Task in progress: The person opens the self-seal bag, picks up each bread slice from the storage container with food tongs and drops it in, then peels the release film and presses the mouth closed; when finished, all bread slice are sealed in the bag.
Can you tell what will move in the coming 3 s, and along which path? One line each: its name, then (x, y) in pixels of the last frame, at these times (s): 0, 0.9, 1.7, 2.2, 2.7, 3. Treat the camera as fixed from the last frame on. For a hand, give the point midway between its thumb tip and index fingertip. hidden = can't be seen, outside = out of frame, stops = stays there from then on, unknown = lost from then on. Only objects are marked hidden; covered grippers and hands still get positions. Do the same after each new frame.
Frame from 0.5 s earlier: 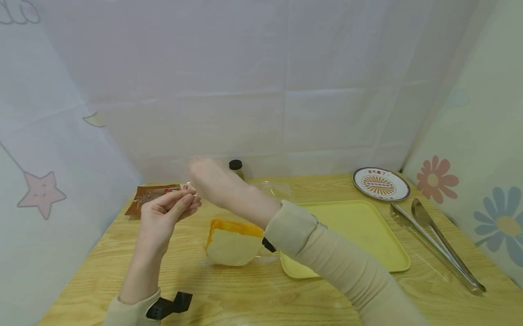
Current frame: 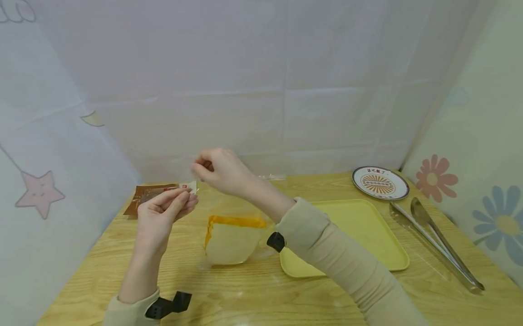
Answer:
thin clear release film strip: (245, 177) (247, 177) (246, 178) (249, 175) (221, 163) hidden
right hand: (186, 170) (185, 182) (178, 182) (186, 170) (215, 149) unknown

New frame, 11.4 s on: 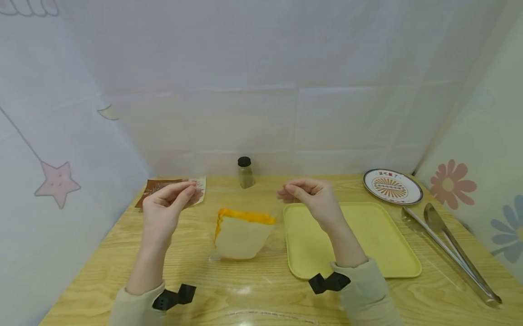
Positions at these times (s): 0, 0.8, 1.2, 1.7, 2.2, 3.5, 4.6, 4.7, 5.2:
left hand: (188, 186) (187, 189) (187, 193) (187, 197) (188, 203) (191, 197) (202, 197) stops

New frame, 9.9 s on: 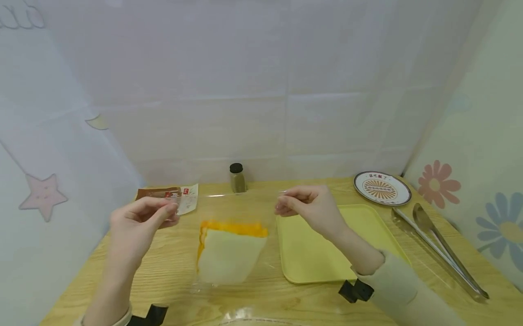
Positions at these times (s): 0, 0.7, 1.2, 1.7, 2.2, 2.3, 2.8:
clear self-seal bag with bread slices: (231, 244) (232, 271) (230, 263) (231, 257) stops
left hand: (168, 206) (180, 224) (193, 214) (201, 215) (196, 217) (195, 215) unknown
right hand: (271, 200) (268, 220) (261, 214) (260, 216) (265, 209) (269, 206) unknown

